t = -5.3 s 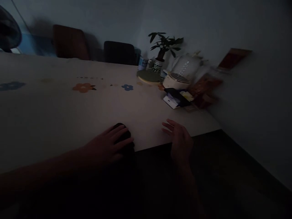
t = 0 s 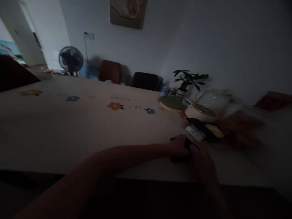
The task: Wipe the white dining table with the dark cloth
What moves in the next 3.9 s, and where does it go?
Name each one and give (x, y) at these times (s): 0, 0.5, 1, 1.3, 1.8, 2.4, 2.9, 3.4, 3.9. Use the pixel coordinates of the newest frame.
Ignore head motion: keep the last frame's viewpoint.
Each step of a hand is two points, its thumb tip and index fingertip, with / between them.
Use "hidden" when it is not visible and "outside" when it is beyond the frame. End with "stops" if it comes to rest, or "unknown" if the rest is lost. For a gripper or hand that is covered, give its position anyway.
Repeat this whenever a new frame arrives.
dark cloth: (182, 150) (176, 150) (109, 141) (51, 127) (35, 140) (121, 116) (75, 110) (91, 93) (115, 110)
left hand: (190, 153)/(188, 140) (91, 105)/(97, 104) unknown

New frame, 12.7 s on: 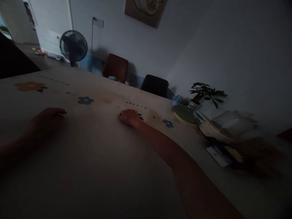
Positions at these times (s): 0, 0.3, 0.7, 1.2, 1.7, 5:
dark cloth: (122, 115) (123, 125) (166, 165) (161, 166) (151, 157) hidden
right hand: (121, 116)/(123, 119) (120, 124)/(122, 126) (170, 166)/(164, 159) (165, 166)/(160, 156) (167, 148)/(161, 141) (177, 144)/(177, 145)

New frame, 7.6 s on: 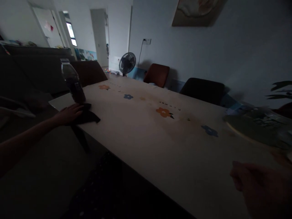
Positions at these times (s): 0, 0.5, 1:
dark cloth: hidden (76, 113) (141, 146)

